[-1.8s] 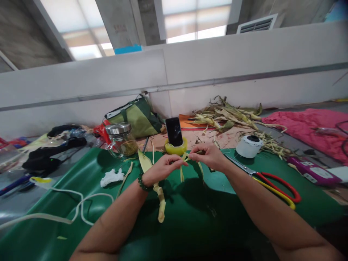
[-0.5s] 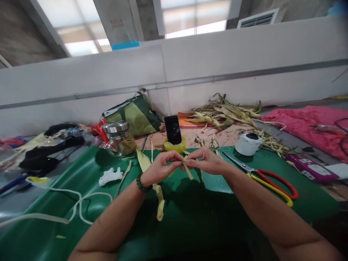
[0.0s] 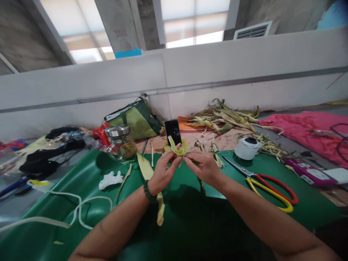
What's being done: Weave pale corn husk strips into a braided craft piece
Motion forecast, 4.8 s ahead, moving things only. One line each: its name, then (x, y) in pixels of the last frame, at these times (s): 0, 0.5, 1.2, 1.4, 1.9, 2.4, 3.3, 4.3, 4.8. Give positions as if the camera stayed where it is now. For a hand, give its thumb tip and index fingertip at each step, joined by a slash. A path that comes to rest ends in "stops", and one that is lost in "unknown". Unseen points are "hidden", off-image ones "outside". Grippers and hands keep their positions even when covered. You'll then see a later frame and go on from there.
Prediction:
small woven corn husk piece: (180, 153) (180, 159) (180, 161) (179, 162) (180, 165) (179, 163) (179, 166) (177, 161) (180, 160)
left hand: (183, 159)/(184, 158) (182, 157)/(183, 156) (185, 163)/(186, 163) (187, 166)/(186, 167) (180, 160)/(180, 173) (185, 168)/(184, 170) (183, 170)/(181, 170) (180, 160)/(177, 161) unknown
right hand: (184, 158)/(181, 163) (182, 162)/(187, 171) (183, 160)/(191, 168) (181, 166)/(194, 174) (186, 162)/(194, 174) (185, 166)/(188, 169) (186, 168)/(187, 171) (186, 164)/(185, 158) (183, 168)/(190, 171)

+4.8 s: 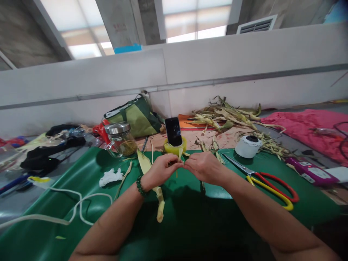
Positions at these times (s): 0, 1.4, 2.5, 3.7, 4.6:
small woven corn husk piece: (181, 158) (180, 162) (165, 135) (167, 145) (170, 148)
right hand: (184, 166)/(190, 169) (181, 166)/(183, 164) (170, 142)/(177, 138) (171, 151)/(171, 153) (174, 151)/(177, 153)

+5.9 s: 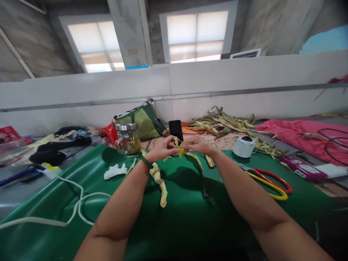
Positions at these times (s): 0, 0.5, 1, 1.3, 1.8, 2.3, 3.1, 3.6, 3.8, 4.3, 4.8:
small woven corn husk piece: (178, 147) (181, 132) (177, 138) (171, 138) (174, 139) (175, 138) (179, 147) (176, 138) (178, 139) stops
left hand: (179, 148)/(175, 142) (179, 140)/(178, 139) (180, 139)/(179, 143) (172, 136)/(173, 138) (179, 137)/(178, 141) (178, 138)/(179, 139) (175, 148)/(179, 149) (177, 140)/(179, 136) (180, 144)/(181, 135) (180, 141)/(180, 137) (182, 143)/(183, 138)
right hand: (182, 147)/(181, 150) (185, 132)/(181, 133) (179, 139)/(178, 145) (190, 129)/(187, 139) (177, 143)/(176, 147) (180, 141)/(177, 143) (183, 144)/(183, 146) (176, 142)/(178, 143) (178, 140)/(180, 143) (177, 147)/(174, 149) (177, 141)/(178, 143)

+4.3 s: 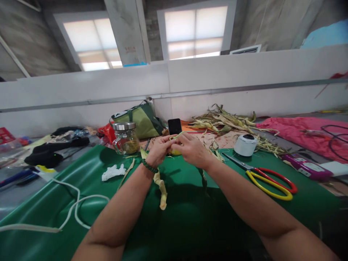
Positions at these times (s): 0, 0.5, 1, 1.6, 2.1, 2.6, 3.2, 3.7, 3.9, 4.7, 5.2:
small woven corn husk piece: (175, 138) (177, 140) (180, 141) (181, 144) (182, 144) (176, 145) (177, 143) (177, 140) (176, 141) (179, 141) (177, 138)
left hand: (180, 140)/(180, 136) (182, 142)/(183, 137) (181, 142)/(183, 135) (185, 148)/(186, 144) (187, 148)/(187, 145) (175, 144)/(179, 140) (180, 145)/(181, 143) (181, 140)/(179, 147) (179, 139)/(177, 146) (183, 143)/(180, 144) (180, 140)/(178, 142)
right hand: (177, 146)/(174, 148) (177, 140)/(178, 142) (186, 130)/(186, 127) (182, 145)/(183, 146) (181, 141)/(184, 139) (181, 148)/(176, 150) (179, 143)/(180, 146) (181, 143)/(182, 139) (183, 143)/(182, 141) (180, 139)/(185, 135) (179, 140)/(178, 140)

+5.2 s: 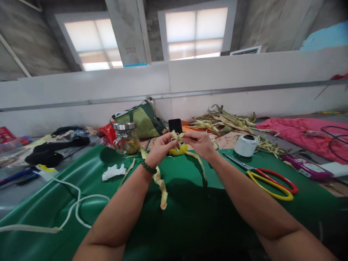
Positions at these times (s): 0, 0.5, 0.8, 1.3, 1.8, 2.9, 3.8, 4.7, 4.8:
small woven corn husk piece: (178, 138) (180, 142) (180, 141) (179, 140) (181, 140) (181, 139) (181, 139) (185, 139) (185, 139)
left hand: (181, 140)/(179, 142) (184, 146)/(180, 142) (186, 148)/(177, 142) (186, 148)/(178, 142) (185, 147)/(178, 144) (187, 146)/(181, 141) (187, 143)/(179, 144) stops
right hand: (180, 140)/(179, 140) (179, 143)/(182, 146) (181, 143)/(181, 145) (181, 143)/(180, 146) (184, 142)/(181, 144) (180, 142)/(182, 140) (182, 141)/(181, 140) (182, 140)/(186, 144) (183, 139)/(187, 143)

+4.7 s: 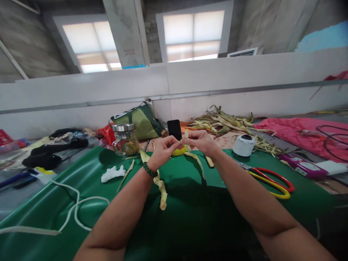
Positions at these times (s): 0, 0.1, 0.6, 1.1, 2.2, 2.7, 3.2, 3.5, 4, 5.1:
left hand: (184, 142)/(180, 147) (183, 142)/(180, 147) (181, 143)/(178, 146) (181, 141)/(182, 141) (177, 135)/(177, 143) (180, 141)/(182, 147) (177, 141)/(180, 144) (174, 138)/(176, 142) (179, 139)/(176, 138) (183, 147)/(182, 145)
right hand: (181, 140)/(185, 145) (181, 140)/(186, 144) (183, 140)/(185, 142) (181, 144)/(180, 143) (182, 141)/(180, 137) (182, 140)/(183, 141) (180, 141)/(182, 141) (184, 136)/(186, 138) (180, 145)/(180, 143) (183, 156)/(184, 153)

